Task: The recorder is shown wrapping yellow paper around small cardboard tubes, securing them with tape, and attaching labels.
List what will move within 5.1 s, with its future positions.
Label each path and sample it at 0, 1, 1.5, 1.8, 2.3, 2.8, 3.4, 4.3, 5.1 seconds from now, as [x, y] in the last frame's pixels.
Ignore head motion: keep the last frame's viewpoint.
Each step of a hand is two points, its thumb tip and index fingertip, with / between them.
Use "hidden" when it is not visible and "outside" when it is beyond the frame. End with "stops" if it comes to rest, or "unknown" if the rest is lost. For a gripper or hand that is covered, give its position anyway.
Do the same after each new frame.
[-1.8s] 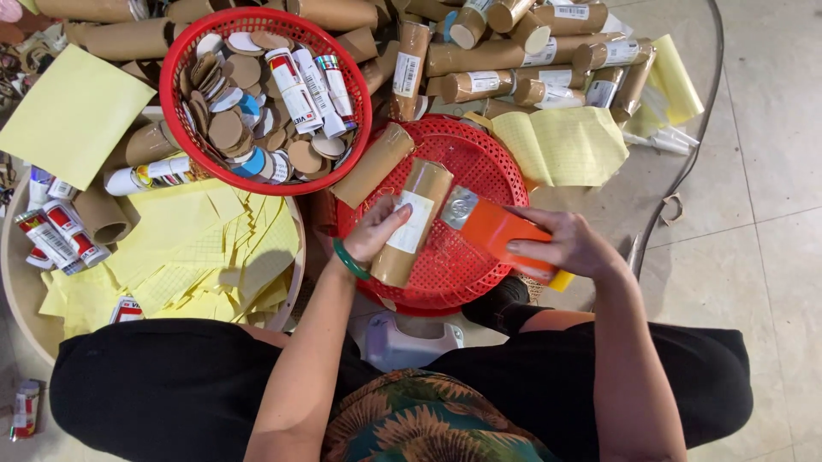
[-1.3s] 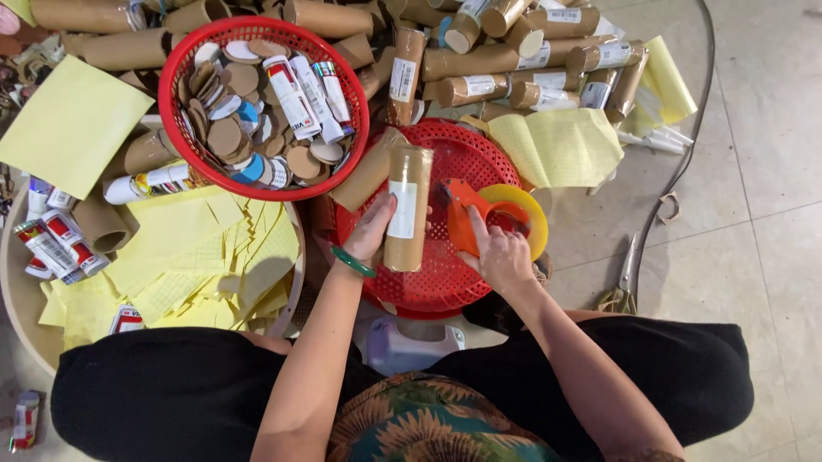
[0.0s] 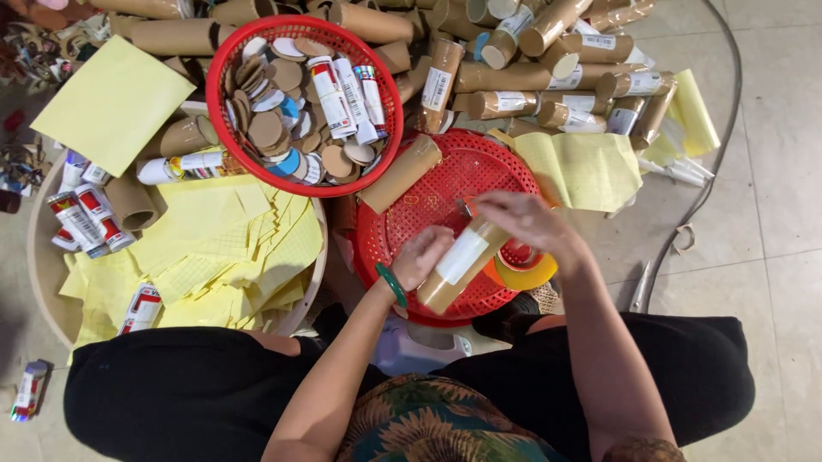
labelled cardboard tube: [462, 261] [470, 29] stops
rolled printed packet: [356, 100] [361, 98] [389, 189] [391, 199] [385, 213] [395, 217] [376, 213] [365, 209] [394, 198]
white barcode label: [355, 98] [360, 95] [388, 187] [390, 199] [386, 211] [405, 224] [416, 190] [401, 194] [433, 187]
left hand: [450, 242]/[450, 242] [361, 197]/[366, 194] [380, 185]/[395, 171] [391, 192]/[405, 183] [376, 200]/[404, 205] [404, 219]/[407, 204] [401, 208]/[386, 193] [393, 201]/[373, 184] [414, 208]/[391, 187]
right hand: [477, 202]/[471, 194] [372, 149]/[373, 147] [421, 212]/[415, 209] [412, 203]/[415, 193] [472, 181]/[470, 183] [422, 211]/[420, 195] [449, 194]/[445, 188] [437, 205]/[432, 205] [434, 210]/[432, 208]

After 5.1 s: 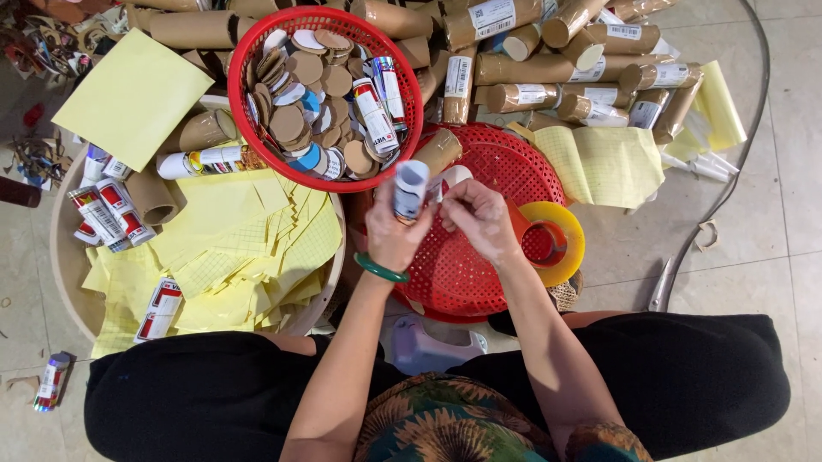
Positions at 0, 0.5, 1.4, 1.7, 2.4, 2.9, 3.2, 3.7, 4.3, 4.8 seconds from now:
cardboard tube: [430, 158] [430, 158] [430, 158] [430, 158] [430, 158] [416, 167] [415, 170] [417, 173] [423, 169] [442, 168]
rolled printed packet: [410, 193] [424, 202] [357, 196] [326, 192] [370, 198] [379, 218] [377, 220] [385, 223] [381, 225] [397, 233]
white barcode label: [451, 181] [454, 187] [482, 178] [551, 148] [441, 196] [435, 193] [424, 190] [424, 195] [428, 188] [440, 177]
label backing paper: hidden hidden [423, 195] [374, 152] hidden hidden hidden hidden hidden hidden
left hand: [428, 203]/[405, 181] [433, 212]/[415, 183] [382, 199]/[373, 184] [353, 184]/[342, 176] [398, 199]/[383, 186] [400, 215]/[392, 210] [397, 217]/[389, 215] [404, 214]/[395, 201] [388, 210]/[392, 198] [394, 211]/[415, 193]
right hand: [447, 204]/[445, 202] [439, 215]/[443, 205] [528, 175]/[520, 177] [541, 160]/[537, 159] [478, 177]/[440, 171] [442, 192]/[440, 184] [429, 186]/[427, 179] [424, 194]/[428, 187] [427, 185]/[442, 178] [444, 164]/[427, 158]

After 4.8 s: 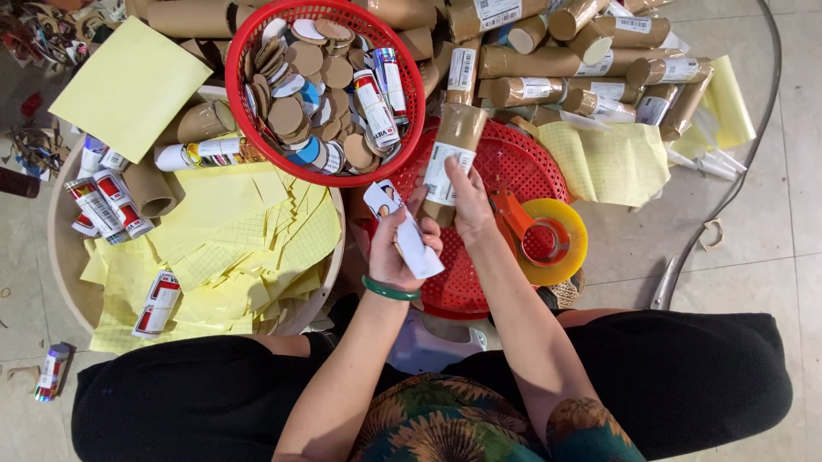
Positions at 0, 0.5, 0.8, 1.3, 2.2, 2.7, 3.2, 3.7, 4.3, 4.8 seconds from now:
cardboard tube: [452, 164] [442, 182] [438, 170] [430, 156] stops
rolled printed packet: [403, 230] [397, 227] [386, 216] [318, 194] [429, 209] [438, 223] [440, 244] hidden hidden hidden
white barcode label: [448, 173] [435, 186] [428, 167] hidden hidden hidden hidden hidden hidden hidden
yellow paper sheet: hidden hidden hidden hidden [452, 253] [426, 246] [416, 225] [414, 227] [435, 199] [412, 206]
left hand: [401, 207]/[422, 189] [411, 220]/[415, 214] [401, 229]/[390, 218] [330, 203]/[311, 186] [427, 220]/[420, 205] [436, 236]/[424, 216] [438, 251]/[438, 230] [422, 234]/[417, 228] [427, 245]/[408, 244] [425, 206]/[422, 191]
right hand: [453, 160]/[435, 153] [458, 162]/[450, 159] [440, 165]/[491, 139] [367, 226]/[348, 221] [491, 261]/[489, 257] [459, 290]/[436, 260] [449, 257]/[450, 249] [439, 241]/[447, 224] [443, 231]/[444, 210] [428, 236]/[437, 228]

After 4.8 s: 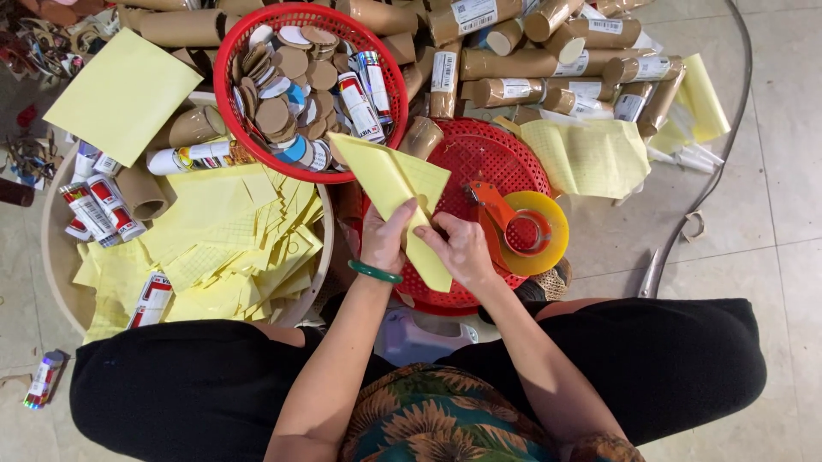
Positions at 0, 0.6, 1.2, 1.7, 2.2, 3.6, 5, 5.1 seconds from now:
cardboard tube: [419, 140] [419, 140] [419, 140] [416, 161] [439, 179] [422, 202] [411, 202] [406, 199]
yellow paper sheet: [401, 205] [391, 211] [357, 205] [289, 198] [298, 196] [421, 197] [411, 198] [404, 194]
left hand: [413, 204]/[410, 191] [384, 184]/[391, 174] [355, 183]/[363, 193] [289, 185]/[276, 186] [304, 176]/[284, 181] [449, 215]/[416, 173] [402, 191]/[411, 177] [394, 188]/[405, 171]
right hand: [417, 234]/[425, 226] [432, 232]/[409, 253] [413, 231]/[406, 215] [406, 208]/[386, 193] [411, 213]/[398, 195] [440, 187]/[435, 174] [461, 199]/[475, 182] [486, 216]/[505, 195]

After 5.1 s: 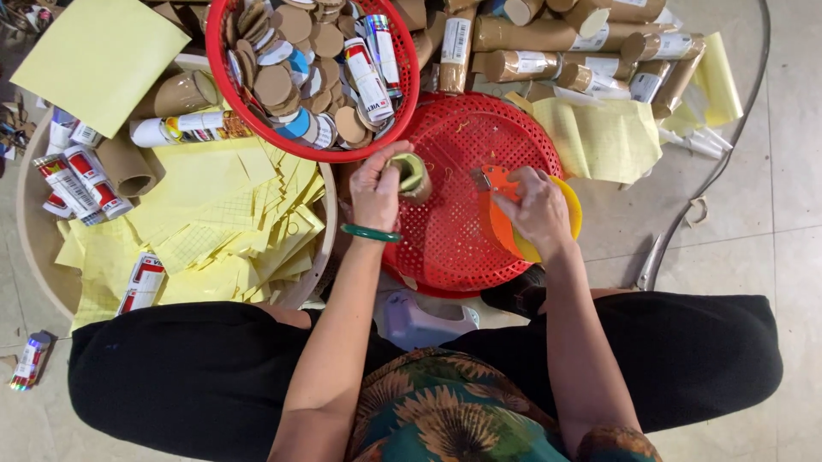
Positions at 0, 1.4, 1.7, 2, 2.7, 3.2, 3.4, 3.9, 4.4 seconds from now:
cardboard tube: [411, 178] [427, 174] stops
orange tape dispenser: [524, 213] [470, 194] [470, 192] [474, 190] [484, 179] [495, 181] [498, 181] [564, 200] [573, 239]
yellow paper sheet: [407, 172] [427, 169] [429, 172] [429, 172] hidden hidden hidden hidden hidden
left hand: [396, 165]/[408, 147] [417, 164]/[415, 147] [402, 161]/[409, 144] [363, 123]/[355, 101] [406, 165]/[405, 161] [415, 166]/[403, 149] [411, 142]/[405, 129] [484, 128]/[488, 130] [360, 106]/[361, 108]
right hand: [491, 198]/[511, 176] [468, 220]/[495, 165] [471, 219]/[495, 164] [472, 220]/[495, 163] [466, 219]/[490, 161] [471, 219]/[497, 161] [479, 219]/[502, 163] [543, 256]/[551, 177] [553, 274]/[545, 235]

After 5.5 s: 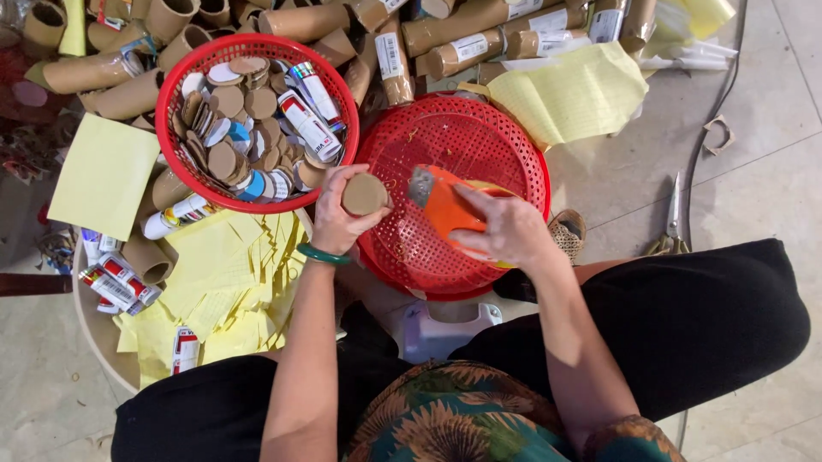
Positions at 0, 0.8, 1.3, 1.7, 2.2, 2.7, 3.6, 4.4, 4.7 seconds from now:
cardboard tube: [365, 199] [369, 202] [371, 204] [371, 204] [377, 195] [378, 194] [407, 223] [380, 124] [356, 50]
orange tape dispenser: [460, 212] [442, 217] [502, 222] [456, 226] [458, 224] [482, 182] [495, 192] stops
white barcode label: hidden hidden hidden hidden hidden [393, 201] [412, 220] [375, 118] [353, 46]
round cardboard disc: [363, 194] [367, 197] [370, 199] [370, 199] [376, 190] [346, 174] [368, 185] hidden hidden
left hand: [386, 209]/[359, 168] [353, 175]/[357, 150] [306, 165]/[314, 172] [357, 184]/[349, 184] [397, 180]/[365, 166] [377, 178]/[358, 164] [389, 199]/[399, 178] [332, 206]/[342, 199] [286, 235]/[290, 233]
right hand: [470, 237]/[451, 234] [470, 244]/[446, 183] [510, 234]/[492, 186] [451, 237]/[447, 195] [437, 250]/[438, 196] [433, 225]/[452, 170] [413, 254]/[411, 222] [431, 186]/[441, 148] [405, 216]/[405, 188]

